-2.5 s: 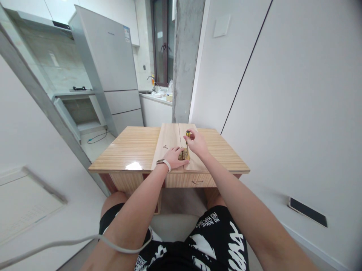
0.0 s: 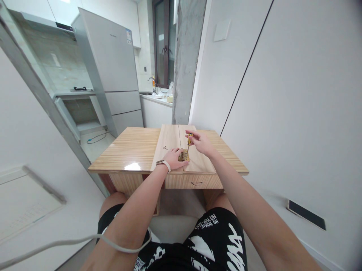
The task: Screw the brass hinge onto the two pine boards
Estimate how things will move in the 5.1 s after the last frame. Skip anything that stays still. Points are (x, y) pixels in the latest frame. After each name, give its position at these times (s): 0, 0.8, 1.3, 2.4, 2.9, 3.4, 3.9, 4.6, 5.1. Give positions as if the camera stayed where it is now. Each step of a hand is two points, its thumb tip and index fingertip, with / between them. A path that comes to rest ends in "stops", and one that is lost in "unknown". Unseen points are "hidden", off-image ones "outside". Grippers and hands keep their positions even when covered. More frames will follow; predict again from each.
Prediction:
left hand: (188, 163)/(184, 150) (188, 163)/(184, 151) (188, 163)/(185, 150) (188, 163)/(184, 151) (188, 163)/(184, 151) (188, 163)/(184, 151) (188, 163)/(184, 150) (187, 160)/(184, 149) (164, 149)/(166, 149)

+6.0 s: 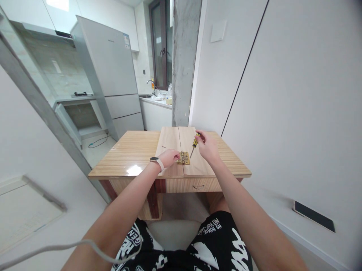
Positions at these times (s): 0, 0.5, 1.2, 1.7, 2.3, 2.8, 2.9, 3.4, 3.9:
yellow and black screwdriver: (195, 143) (199, 148) (190, 144) (184, 143) (180, 145) (179, 144) stops
right hand: (197, 137)/(195, 132) (201, 142)/(200, 137) (193, 139)/(191, 134) (186, 139)/(184, 134) (183, 139)/(178, 137) (180, 138)/(176, 137) (179, 138)/(178, 137) (180, 138)/(175, 138) (177, 139)/(173, 138)

